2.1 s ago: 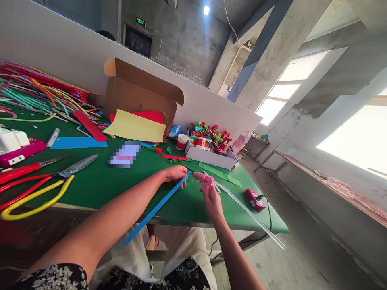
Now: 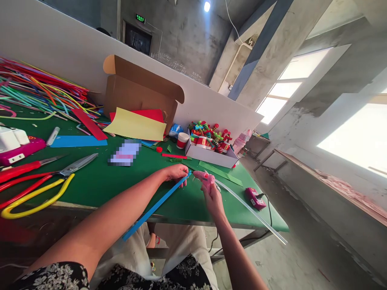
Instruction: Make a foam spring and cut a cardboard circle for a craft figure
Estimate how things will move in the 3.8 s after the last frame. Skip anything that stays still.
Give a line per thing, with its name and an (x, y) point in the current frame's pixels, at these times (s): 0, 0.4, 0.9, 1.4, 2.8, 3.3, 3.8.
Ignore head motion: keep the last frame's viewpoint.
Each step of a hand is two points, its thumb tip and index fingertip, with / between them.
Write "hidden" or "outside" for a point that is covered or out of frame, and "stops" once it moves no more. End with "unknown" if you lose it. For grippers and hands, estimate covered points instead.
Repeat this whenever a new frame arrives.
blue foam strip: (155, 206) (155, 206) (155, 206) (155, 205) (156, 202) (155, 189) (152, 188)
pink hot glue gun: (206, 178) (206, 178) (206, 177) (208, 177) (240, 191) (236, 192) (236, 192)
left hand: (187, 177)/(188, 175) (188, 177)/(188, 175) (189, 177)/(187, 175) (189, 176)/(187, 175) (194, 175)/(188, 174) (184, 159)/(179, 159) (177, 155)/(173, 157)
right hand: (203, 185)/(203, 179) (204, 184)/(202, 179) (204, 184)/(202, 180) (204, 183)/(203, 187) (235, 192)/(234, 204) (200, 170)/(197, 165) (190, 163)/(185, 160)

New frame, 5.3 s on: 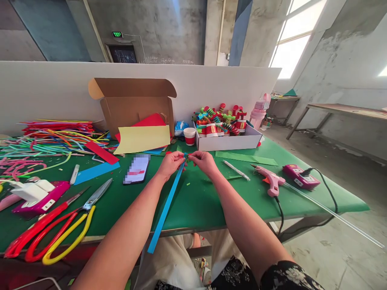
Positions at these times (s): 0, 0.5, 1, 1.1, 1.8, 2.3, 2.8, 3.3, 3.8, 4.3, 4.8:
blue foam strip: (169, 201) (168, 203) (168, 203) (168, 204) (169, 204) (174, 208) (167, 206) (178, 209) (176, 213) (178, 214) (181, 203)
green foam strip: (213, 176) (211, 178) (213, 177) (213, 178) (213, 177) (213, 177) (214, 177) (214, 177) (214, 178) (215, 178) (201, 153)
left hand: (189, 158)/(185, 157) (191, 158)/(187, 157) (190, 159)/(188, 157) (191, 159)/(188, 157) (191, 160)/(189, 158) (191, 159)/(190, 158) (189, 156)/(188, 159) (190, 158)/(187, 160) (189, 158)/(185, 161) (191, 161)/(187, 162) (178, 152)/(175, 155)
right hand: (188, 156)/(188, 160) (186, 154)/(188, 160) (186, 154)/(189, 160) (186, 154)/(189, 160) (187, 154)/(188, 160) (188, 154)/(189, 161) (188, 161)/(189, 158) (188, 159)/(189, 160) (188, 162)/(189, 162) (188, 165)/(189, 165) (208, 141)/(205, 149)

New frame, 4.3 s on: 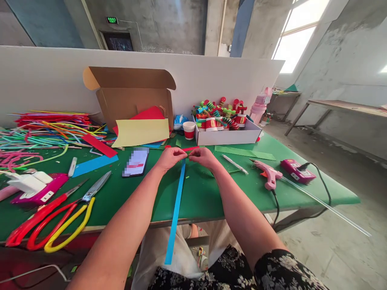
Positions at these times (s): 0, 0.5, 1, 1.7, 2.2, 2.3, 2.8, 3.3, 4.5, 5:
blue foam strip: (177, 205) (181, 195) (190, 204) (188, 196) (200, 196) (195, 193) (188, 189) (186, 188) (162, 148) (162, 146)
green foam strip: (215, 170) (203, 147) (197, 151) (203, 148) (204, 149) (204, 148) (200, 148) (206, 145) (205, 147) (205, 149)
left hand: (190, 154)/(186, 156) (178, 146)/(175, 149) (187, 152)/(183, 154) (184, 155)/(190, 154) (188, 154)/(190, 155) (188, 153)/(189, 154) (188, 150)/(182, 151) (186, 149)/(181, 150) (190, 153)/(182, 159) (189, 151)/(180, 158)
right hand: (188, 159)/(188, 158) (208, 135)/(205, 142) (183, 151)/(185, 154) (190, 147)/(192, 149) (188, 148)/(191, 150) (188, 148)/(190, 151) (187, 151)/(186, 152) (183, 151)/(186, 155) (182, 157)/(187, 160) (182, 159)/(188, 161)

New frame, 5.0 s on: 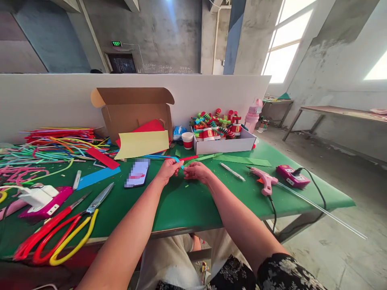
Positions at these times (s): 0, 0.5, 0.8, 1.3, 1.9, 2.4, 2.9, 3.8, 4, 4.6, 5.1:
blue foam strip: (162, 157) (163, 157) (162, 157) (166, 156) (182, 153) (180, 152) (178, 152) (187, 153) (187, 153) (189, 156) (195, 150)
green foam strip: (203, 158) (201, 155) (201, 155) (201, 154) (202, 156) (206, 162) (216, 169) (172, 157) (172, 157) (174, 155) (172, 148)
right hand: (181, 168)/(187, 170) (181, 168)/(185, 169) (180, 166)/(186, 168) (183, 160)/(190, 164) (185, 159)/(188, 162) (183, 160)/(186, 161) (182, 160)/(185, 161) (184, 160)/(187, 162) (183, 163)/(186, 162) (184, 161)/(188, 163) (191, 156)/(191, 151)

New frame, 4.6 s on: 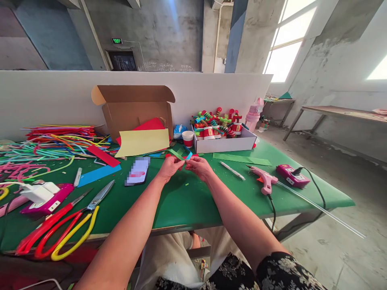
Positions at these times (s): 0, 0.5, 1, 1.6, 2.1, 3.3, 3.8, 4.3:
blue foam strip: (190, 155) (195, 149) (207, 152) (211, 156) (202, 159) (213, 155) (215, 156) (205, 158)
green foam strip: (175, 153) (173, 146) (176, 145) (183, 148) stops
right hand: (185, 160)/(188, 161) (191, 154)/(191, 150) (186, 165)/(186, 159) (185, 159)/(187, 161) (230, 145)/(233, 144) (183, 160)/(187, 161) stops

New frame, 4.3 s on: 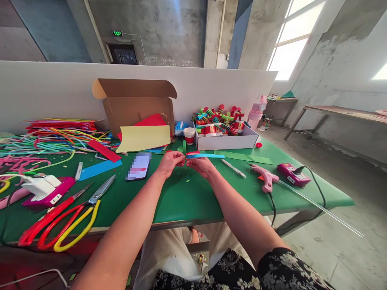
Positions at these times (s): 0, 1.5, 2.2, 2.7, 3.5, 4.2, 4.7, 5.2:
blue foam strip: (207, 155) (175, 169) (164, 142) (180, 149) (186, 151) (183, 148) (179, 148) (189, 149)
green foam strip: (184, 146) (187, 147) (190, 149) (196, 151) (206, 156) (206, 154) (213, 173) (190, 187)

